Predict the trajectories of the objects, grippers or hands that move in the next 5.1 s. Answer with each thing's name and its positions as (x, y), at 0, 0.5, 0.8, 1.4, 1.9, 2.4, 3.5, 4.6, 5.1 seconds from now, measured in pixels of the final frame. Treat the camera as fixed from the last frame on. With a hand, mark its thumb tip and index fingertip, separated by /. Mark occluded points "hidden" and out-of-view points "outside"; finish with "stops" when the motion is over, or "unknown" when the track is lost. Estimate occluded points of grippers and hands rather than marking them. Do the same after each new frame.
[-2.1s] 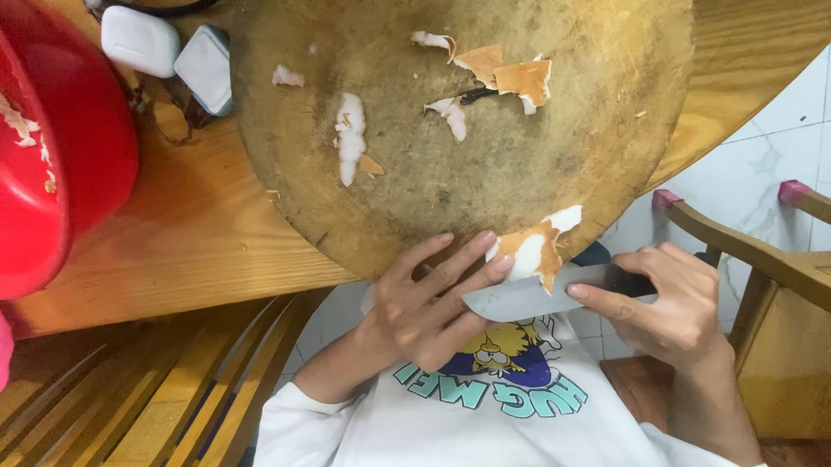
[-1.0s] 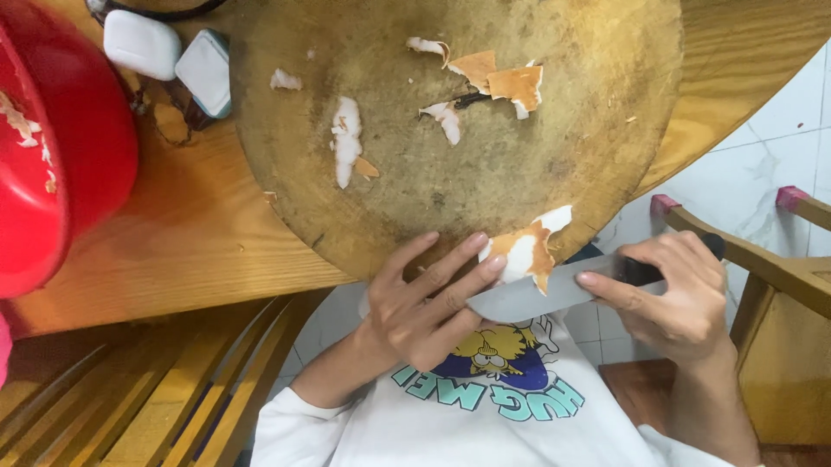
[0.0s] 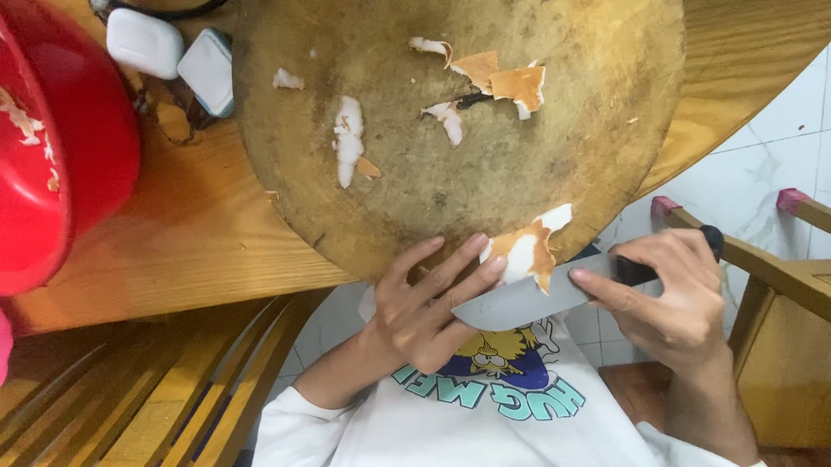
kitchen knife with black handle: (575, 280) (580, 297) (590, 295) (587, 289) (595, 285) (596, 285) (585, 296) (594, 289) (597, 282)
white chunk with orange skin: (525, 252) (528, 263) (527, 263) (524, 260) (526, 261) (529, 261) (531, 268) stops
left hand: (493, 306)/(487, 303) (491, 313)/(478, 324) (498, 311)/(474, 321) (483, 308)/(464, 326) (513, 316)/(470, 321) (537, 331)/(500, 233) (513, 289)/(520, 232) (523, 295)/(523, 233) (526, 300)/(523, 233)
right hand: (595, 293)/(575, 278) (593, 307)/(585, 288) (611, 305)/(596, 288) (619, 288)/(593, 281) (619, 285)/(599, 278) (619, 286)/(602, 280) (611, 286)/(587, 290) (649, 280)/(587, 277) (621, 264)/(588, 279)

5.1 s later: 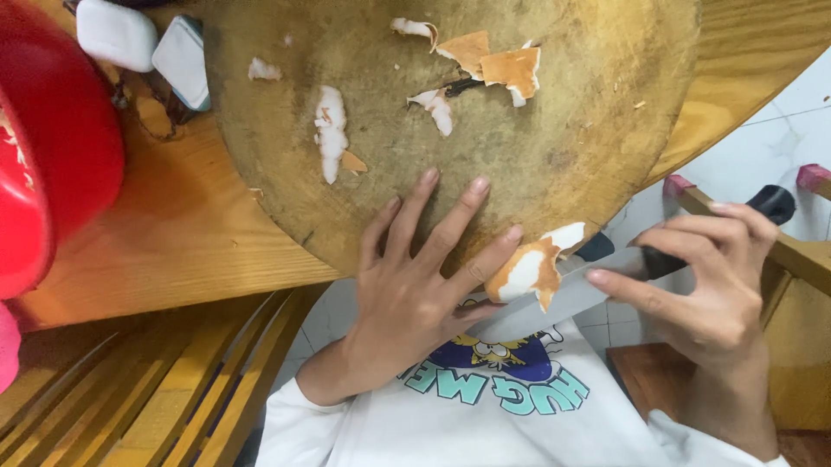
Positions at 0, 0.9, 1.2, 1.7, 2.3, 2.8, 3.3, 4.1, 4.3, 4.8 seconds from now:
kitchen knife with black handle: (597, 280) (582, 289) (573, 288) (587, 286) (579, 290) (587, 288) (584, 290) (623, 291) (632, 296) (637, 297)
left hand: (523, 297)/(517, 230) (531, 294)/(520, 228) (534, 293)/(519, 230) (531, 293)/(522, 227) (530, 288)/(518, 228) (523, 280)/(515, 226) (482, 241)/(513, 225) (530, 311)/(513, 230) (516, 316)/(510, 225) (518, 321)/(505, 224)
right hand: (624, 261)/(588, 276) (609, 274)/(568, 291) (615, 276)/(564, 291) (621, 274)/(587, 282) (611, 289)/(581, 281) (615, 288)/(590, 274) (610, 277)/(581, 286) (644, 288)/(629, 289) (673, 283)/(642, 289) (661, 286)/(650, 285)

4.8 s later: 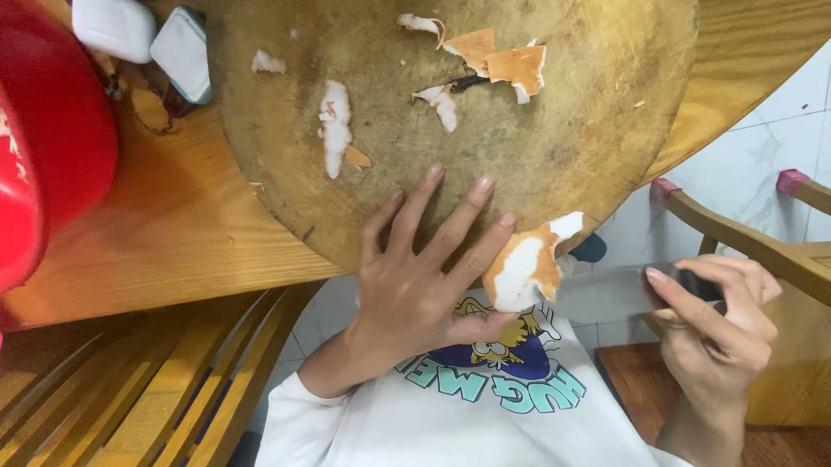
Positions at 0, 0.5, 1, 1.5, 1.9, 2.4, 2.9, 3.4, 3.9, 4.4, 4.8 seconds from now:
kitchen knife with black handle: (636, 291) (638, 297) (650, 293) (598, 294) (581, 299) (584, 299) (577, 284) (577, 277) stops
white chunk with orange skin: (525, 265) (515, 279) (512, 262) (500, 259) (502, 263) (503, 259) (500, 255) (500, 256) (502, 256) (495, 258) (492, 258)
left hand: (525, 311)/(513, 216) (529, 335)/(503, 226) (507, 285)/(497, 216) (472, 278)/(498, 236) (504, 296)/(499, 255) (488, 276)/(492, 249) (491, 279)/(481, 260) (495, 282)/(477, 265) (495, 281)/(480, 263) (499, 291)/(477, 259) (485, 287)/(480, 263)
right hand: (659, 280)/(649, 279) (669, 311)/(656, 283) (661, 309)/(647, 273) (609, 341)/(656, 275) (599, 341)/(608, 282) (601, 336)/(616, 289) (589, 317)/(607, 274) (589, 309)/(607, 273) (588, 309)/(603, 268) (595, 308)/(606, 271) (591, 301)/(598, 261)

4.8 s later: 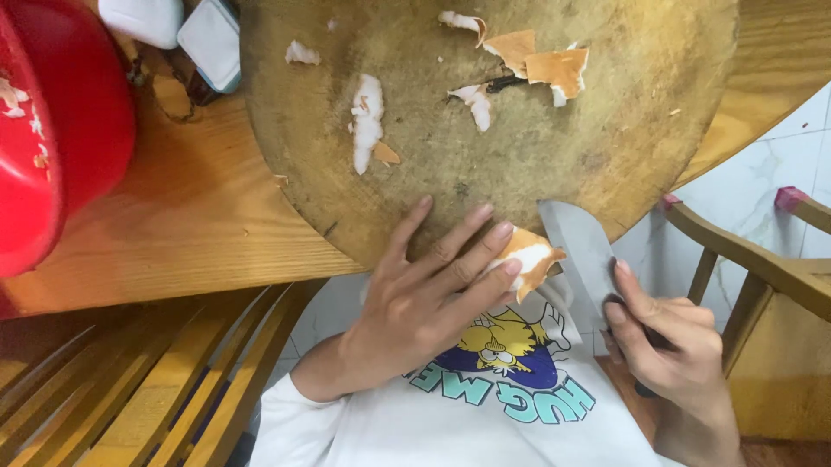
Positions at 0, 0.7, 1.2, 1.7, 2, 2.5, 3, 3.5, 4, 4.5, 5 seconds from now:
kitchen knife with black handle: (596, 279) (583, 284) (578, 286) (573, 283) (570, 284) (568, 281) (568, 279) (568, 286) stops
white chunk with orange skin: (526, 259) (514, 252) (509, 252) stops
left hand: (515, 289)/(516, 264) (495, 263)/(504, 255) (498, 264)/(498, 261) (498, 266)/(501, 261) (499, 264)/(500, 260) (500, 269)/(500, 261) (499, 263)/(499, 260) stops
right hand: (612, 308)/(620, 268) (601, 308)/(612, 273) (590, 313)/(604, 277) (584, 316)/(602, 285) (579, 315)/(595, 287) (577, 308)/(593, 281) (578, 300)/(592, 280) (584, 313)/(597, 292) (586, 306)/(593, 283) stops

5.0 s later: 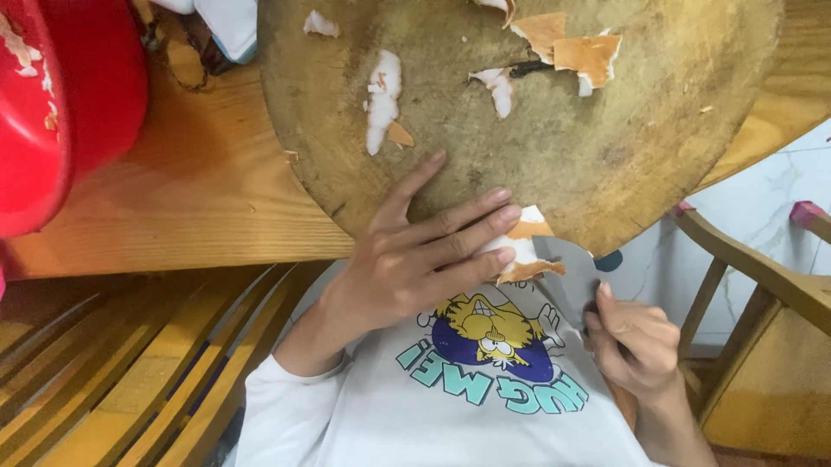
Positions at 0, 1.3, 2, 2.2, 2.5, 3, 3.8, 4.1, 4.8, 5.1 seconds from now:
kitchen knife with black handle: (573, 288) (570, 291) (562, 289) (565, 295) (562, 296) stops
left hand: (507, 255)/(515, 251) (503, 256)/(510, 256) (505, 257)/(508, 257) (504, 256)/(504, 258) (505, 257)/(504, 256) (502, 259)/(497, 262) stops
right hand: (591, 309)/(601, 285) (589, 313)/(595, 290) (579, 311)/(586, 289) (579, 321)/(588, 299) (577, 321)/(586, 298) (570, 312)/(581, 292) (578, 320)/(584, 303) (571, 315)/(581, 298) (568, 319)/(581, 297) (567, 321)/(582, 297)

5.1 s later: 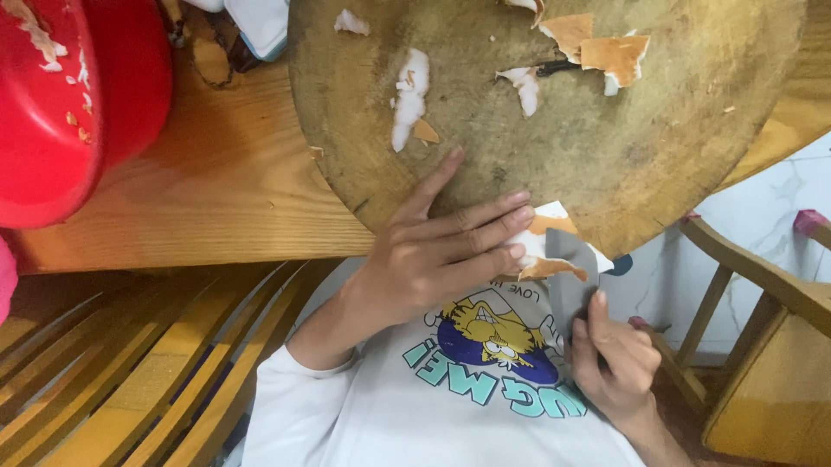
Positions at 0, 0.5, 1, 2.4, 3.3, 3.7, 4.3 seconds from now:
kitchen knife with black handle: (573, 292) (573, 294) (573, 300) (572, 297) (571, 293) (621, 280) (649, 278)
white chunk with orange skin: (541, 235) (539, 235) (537, 235) (531, 232) (528, 251) (528, 251) (546, 257)
thin strip of orange peel: hidden hidden hidden hidden (546, 278) (452, 230) (511, 122)
left hand: (522, 258)/(523, 253) (522, 260)/(510, 256) (519, 261)/(505, 257) (509, 257)/(503, 254) (532, 328)/(495, 278) (444, 228)/(433, 233) (547, 301)/(521, 257)
right hand: (583, 319)/(600, 294) (583, 324)/(600, 300) (585, 330)/(599, 307) (584, 327)/(596, 300) (584, 329)/(600, 312) (615, 316)/(658, 294) (638, 316)/(684, 278)

